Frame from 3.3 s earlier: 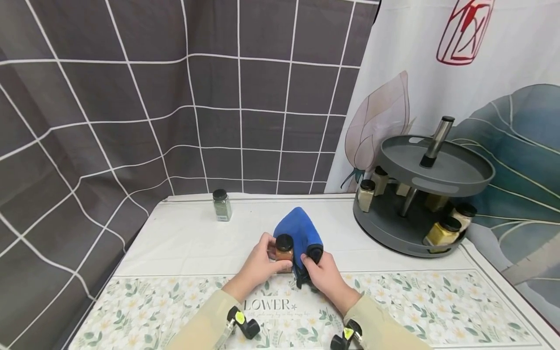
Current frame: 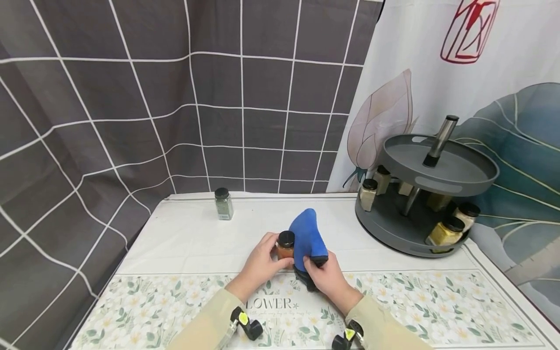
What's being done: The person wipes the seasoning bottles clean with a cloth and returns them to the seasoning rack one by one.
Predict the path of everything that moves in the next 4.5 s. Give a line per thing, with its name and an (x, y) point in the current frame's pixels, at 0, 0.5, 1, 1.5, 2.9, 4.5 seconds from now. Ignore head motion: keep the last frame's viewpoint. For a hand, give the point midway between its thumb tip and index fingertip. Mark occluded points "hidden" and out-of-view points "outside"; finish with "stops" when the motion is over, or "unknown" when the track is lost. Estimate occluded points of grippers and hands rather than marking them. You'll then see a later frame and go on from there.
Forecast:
orange spice jar with black lid: (285, 247) (285, 249) (285, 249) (289, 251) (273, 239) (294, 245)
blue cloth with black trim: (307, 240) (307, 240) (309, 238) (311, 236) (304, 248) (332, 211)
left hand: (294, 249) (291, 249) (291, 249) (293, 253) (279, 237) (304, 251)
right hand: (307, 253) (308, 253) (313, 250) (316, 246) (305, 256) (334, 223)

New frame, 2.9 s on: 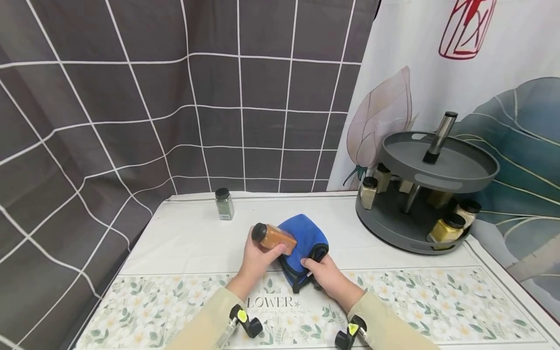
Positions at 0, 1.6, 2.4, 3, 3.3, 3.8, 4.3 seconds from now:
orange spice jar with black lid: (274, 238) (294, 244) (296, 249) (398, 212) (415, 220) (417, 225) (421, 227)
blue cloth with black trim: (304, 246) (331, 209) (299, 266) stops
left hand: (279, 236) (304, 249) (301, 254) (281, 234) (269, 229) (261, 228) (253, 224)
right hand: (306, 255) (334, 222) (300, 241) (402, 207) (418, 213) (417, 218) (427, 220)

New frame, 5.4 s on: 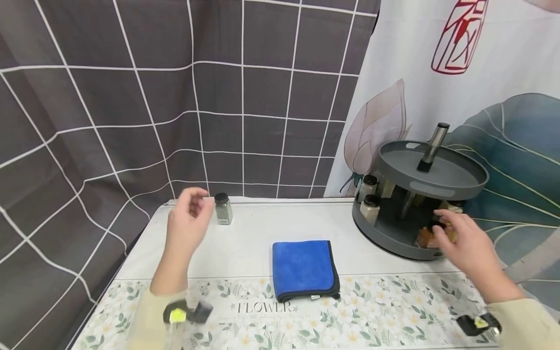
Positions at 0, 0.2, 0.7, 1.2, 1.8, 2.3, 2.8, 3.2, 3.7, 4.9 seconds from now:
green herb jar with black lid: (223, 209) (223, 209) (223, 208) (278, 245) (288, 257) (287, 256) (287, 256) stops
blue cloth with black trim: (304, 268) (304, 268) (302, 264) (307, 241) (303, 235) (300, 238) (302, 239) (304, 239) (298, 238) (299, 240)
left hand: (213, 198) (211, 196) (227, 210) (278, 245) (291, 260) (290, 260) (290, 260) (289, 263) (285, 258) (285, 263)
right hand: (433, 221) (374, 236) (302, 275) (313, 240) (309, 247) (308, 251) (310, 253) (310, 253) (308, 252) (307, 263)

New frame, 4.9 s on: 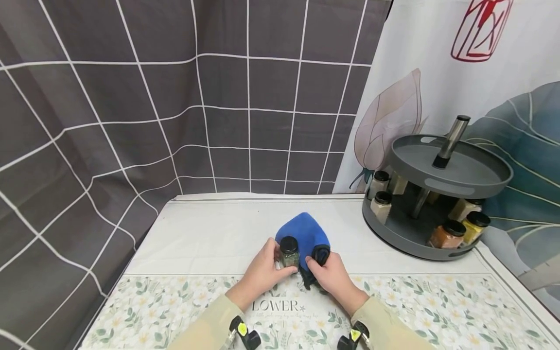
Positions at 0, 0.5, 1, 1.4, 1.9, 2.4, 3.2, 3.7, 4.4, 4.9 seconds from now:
green herb jar with black lid: (290, 254) (291, 256) (290, 257) (290, 256) (287, 253) (287, 253) (286, 251) (274, 236) (266, 232) (264, 235)
blue cloth with black trim: (306, 240) (308, 239) (309, 238) (309, 239) (308, 243) (304, 236) (305, 241) (299, 257) (306, 244) (309, 261)
left hand: (293, 262) (290, 253) (293, 255) (294, 258) (294, 255) (295, 256) (296, 246) (288, 238) (280, 236) (277, 231)
right hand: (315, 262) (314, 260) (315, 257) (313, 263) (312, 262) (308, 254) (310, 247) (306, 253) (321, 240) (302, 278)

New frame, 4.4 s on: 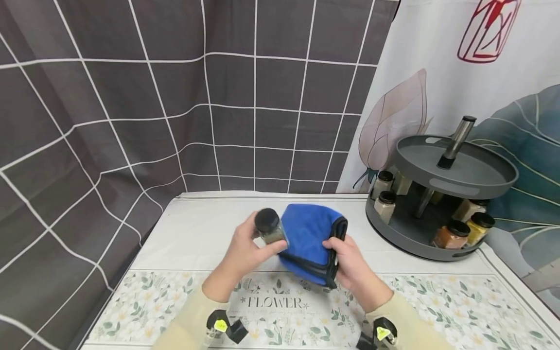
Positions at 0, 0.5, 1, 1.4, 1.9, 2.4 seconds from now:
green herb jar with black lid: (271, 229) (270, 232) (299, 249) (336, 231) (417, 219) hidden
blue cloth with black trim: (311, 241) (314, 259) (315, 268) stops
left hand: (285, 233) (282, 229) (296, 250) (306, 250) (297, 246) unknown
right hand: (325, 238) (306, 276) (302, 242) (351, 221) (431, 210) unknown

